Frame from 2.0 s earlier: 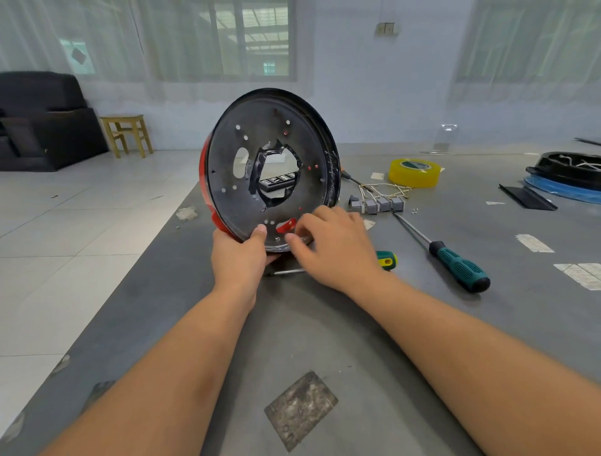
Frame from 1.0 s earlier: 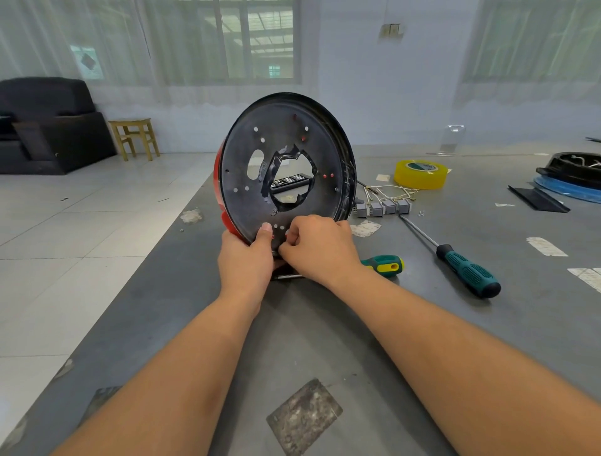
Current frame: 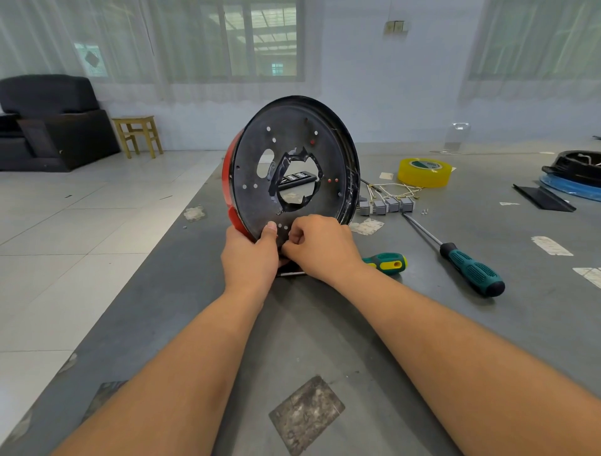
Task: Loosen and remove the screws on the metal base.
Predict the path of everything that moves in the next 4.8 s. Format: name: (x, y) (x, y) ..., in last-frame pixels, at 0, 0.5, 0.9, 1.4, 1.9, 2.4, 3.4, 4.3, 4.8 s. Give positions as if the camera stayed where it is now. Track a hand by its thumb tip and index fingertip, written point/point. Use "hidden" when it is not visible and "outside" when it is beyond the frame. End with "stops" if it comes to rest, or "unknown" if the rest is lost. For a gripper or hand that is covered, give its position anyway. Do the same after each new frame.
round black metal base: (294, 176) (298, 176) (290, 176) (289, 177) (290, 176) (294, 173) (294, 173) (307, 164) (290, 157)
red plastic ring: (227, 183) (231, 185) (223, 183) (222, 183) (225, 191) (237, 215) (237, 212) (232, 184) (289, 126)
small silver screw: hidden hidden hidden (422, 193) (445, 222) (433, 212) (431, 212) hidden hidden
left hand: (269, 221)/(257, 224) (272, 221)/(259, 223) (267, 220)/(255, 221) (265, 220)/(253, 217) (268, 219)/(261, 211) (276, 216)/(271, 211) (275, 215)/(268, 209) (259, 191)/(266, 211) (282, 209)/(286, 212)
right hand: (287, 241)/(293, 245) (288, 240)/(301, 249) (295, 235)/(300, 240) (428, 193)/(435, 185) (457, 219)/(450, 214) (434, 214)/(434, 212) (431, 209)/(433, 207) (369, 194)/(358, 193) (339, 191)/(342, 209)

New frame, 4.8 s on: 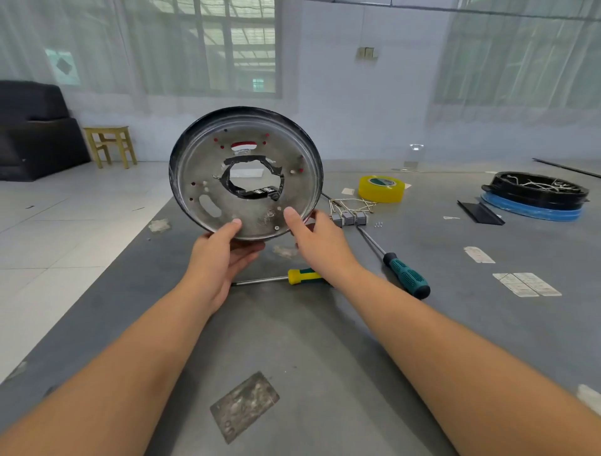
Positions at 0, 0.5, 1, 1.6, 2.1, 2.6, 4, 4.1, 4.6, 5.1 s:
round black metal base: (246, 175) (245, 182) (248, 182) (255, 186) (250, 184) (251, 184) (265, 178) (265, 178) (265, 186) (256, 187)
red plastic ring: (244, 148) hidden hidden (195, 153) (184, 160) (186, 159) (200, 159) (201, 160) (208, 176) (196, 180)
yellow and green screwdriver: (298, 276) (307, 275) (320, 258) (320, 259) (321, 259) (321, 260) (315, 259) (315, 259) (315, 251) (312, 254)
small silver screw: (277, 228) (277, 228) (277, 228) (274, 238) (274, 238) (274, 238) (274, 235) (275, 236) (274, 243) (269, 243)
left hand: (239, 222)/(244, 225) (240, 233)/(242, 230) (250, 244)/(243, 234) (251, 245)/(241, 234) (251, 245)/(242, 234) (251, 245)/(242, 234) (250, 236)/(230, 218) (252, 236)/(232, 220) (251, 238)/(234, 225) (243, 233)/(225, 230)
right hand: (288, 206)/(295, 222) (309, 278)/(312, 267) (320, 263)/(328, 263) (320, 264)/(322, 257) (321, 263)/(323, 257) (320, 264)/(322, 255) (315, 258)/(324, 273) (315, 259)/(326, 274) (340, 262)/(336, 253) (323, 249)/(316, 236)

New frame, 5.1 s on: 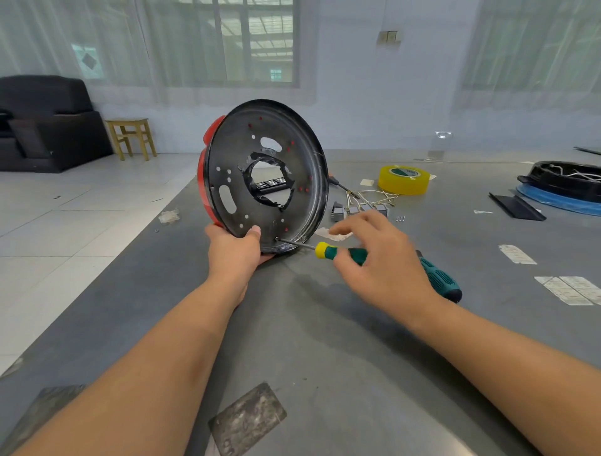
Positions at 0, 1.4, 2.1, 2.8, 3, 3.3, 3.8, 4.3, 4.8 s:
yellow and green screwdriver: (327, 251) (327, 241) (330, 240) (333, 238) (335, 237) (334, 239) (333, 238) (337, 241) (348, 251)
right hand: (339, 245)/(332, 231) (354, 241)/(353, 210) (357, 235)/(353, 206) (364, 237)/(361, 202) (368, 223)/(369, 206) (364, 228)/(365, 213) (359, 229)/(360, 216) (359, 247)/(351, 227) (379, 240)/(370, 232)

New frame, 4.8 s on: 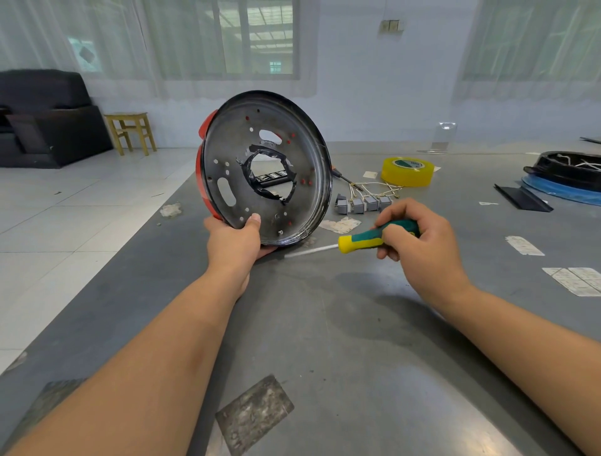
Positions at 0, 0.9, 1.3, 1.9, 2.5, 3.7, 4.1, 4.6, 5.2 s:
round black metal base: (267, 169) (273, 168) (278, 166) (274, 165) (278, 168) (280, 169) stops
red plastic ring: (199, 164) (207, 167) (210, 163) (205, 163) (210, 164) (214, 164) (217, 160) (224, 159) (223, 156)
yellow and green screwdriver: (353, 243) (321, 257) stops
small silver screw: (281, 232) (281, 232) hidden hidden hidden (311, 211) (343, 204) (423, 213) (413, 213)
left hand: (253, 215)/(233, 215) (258, 213)/(237, 215) (261, 214)/(240, 214) (261, 213)/(239, 214) (260, 215)/(239, 215) (264, 212)/(242, 212) (264, 215)/(243, 213) (271, 207)/(248, 207) (269, 209)/(249, 207)
right hand: (385, 231)/(376, 223) (329, 256)/(323, 245) (284, 221)/(295, 227) (285, 228)/(294, 225) (285, 229)/(292, 230) (319, 210)/(313, 220) (350, 200)/(342, 202) (430, 205)/(431, 206) (414, 212)/(415, 214)

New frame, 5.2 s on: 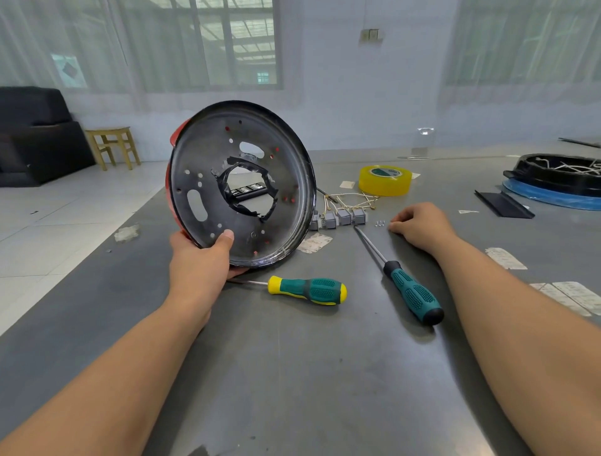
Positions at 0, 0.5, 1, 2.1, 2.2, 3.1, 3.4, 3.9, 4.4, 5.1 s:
round black metal base: (242, 185) (243, 184) (239, 186) (194, 190) (202, 192) (180, 207) (174, 206) (195, 210) (229, 218) (219, 219)
red plastic ring: (169, 174) (169, 175) (166, 175) hidden hidden (242, 276) (240, 274) (131, 226) (159, 227) (277, 288)
yellow and green screwdriver: (284, 286) (284, 286) (284, 286) (348, 263) (348, 256) (319, 268) (333, 262) (352, 253) (396, 252) (407, 284)
teal and black screwdriver: (397, 275) (397, 275) (397, 275) (397, 275) (397, 275) (397, 275) (397, 275) (358, 243) (399, 247) (440, 298)
left hand: (226, 230)/(204, 228) (225, 230)/(203, 228) (224, 229)/(201, 228) (191, 250)/(172, 243) (194, 252)/(180, 241) (162, 258)/(169, 253) (160, 256)/(167, 251) (172, 257)/(176, 248) (200, 266)/(204, 256) (195, 270)/(207, 269)
right hand: (390, 225)/(391, 227) (391, 223)/(389, 224) (388, 205)/(387, 206) (376, 277)/(370, 274) (374, 275)/(370, 272) (267, 222)/(257, 231) (311, 256)/(317, 245) (373, 273)/(371, 261) (411, 280)/(412, 262) (276, 234)/(275, 228)

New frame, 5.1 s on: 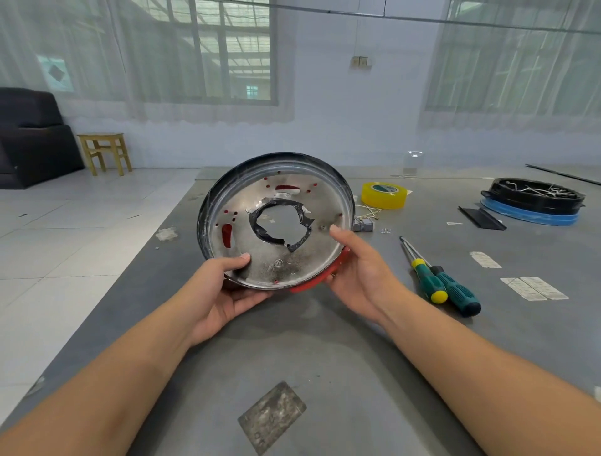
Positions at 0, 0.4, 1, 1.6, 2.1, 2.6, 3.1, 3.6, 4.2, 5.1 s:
round black metal base: (276, 221) (281, 206) (259, 224) (249, 296) (289, 309) (330, 313) (331, 319) (331, 332) (336, 284) (343, 269)
red plastic ring: (319, 275) (316, 204) (308, 190) (289, 254) (288, 248) (328, 195) (283, 231) (208, 267) (191, 284) (204, 273)
left hand: (253, 261)/(259, 262) (262, 254)/(247, 242) (201, 230)/(237, 246) (198, 265)/(214, 255) (235, 267)/(242, 259) (270, 271)/(266, 254) (276, 274)/(285, 266) (192, 307)/(204, 306) (112, 338)/(156, 330) (244, 313)/(237, 311)
right hand: (325, 233)/(315, 230) (340, 233)/(341, 212) (316, 257)/(327, 195) (319, 337)/(305, 241) (320, 271)/(322, 239) (363, 199)/(367, 204) (330, 219)/(328, 231) (329, 386)/(321, 325) (346, 322)/(321, 281) (312, 308)/(319, 272)

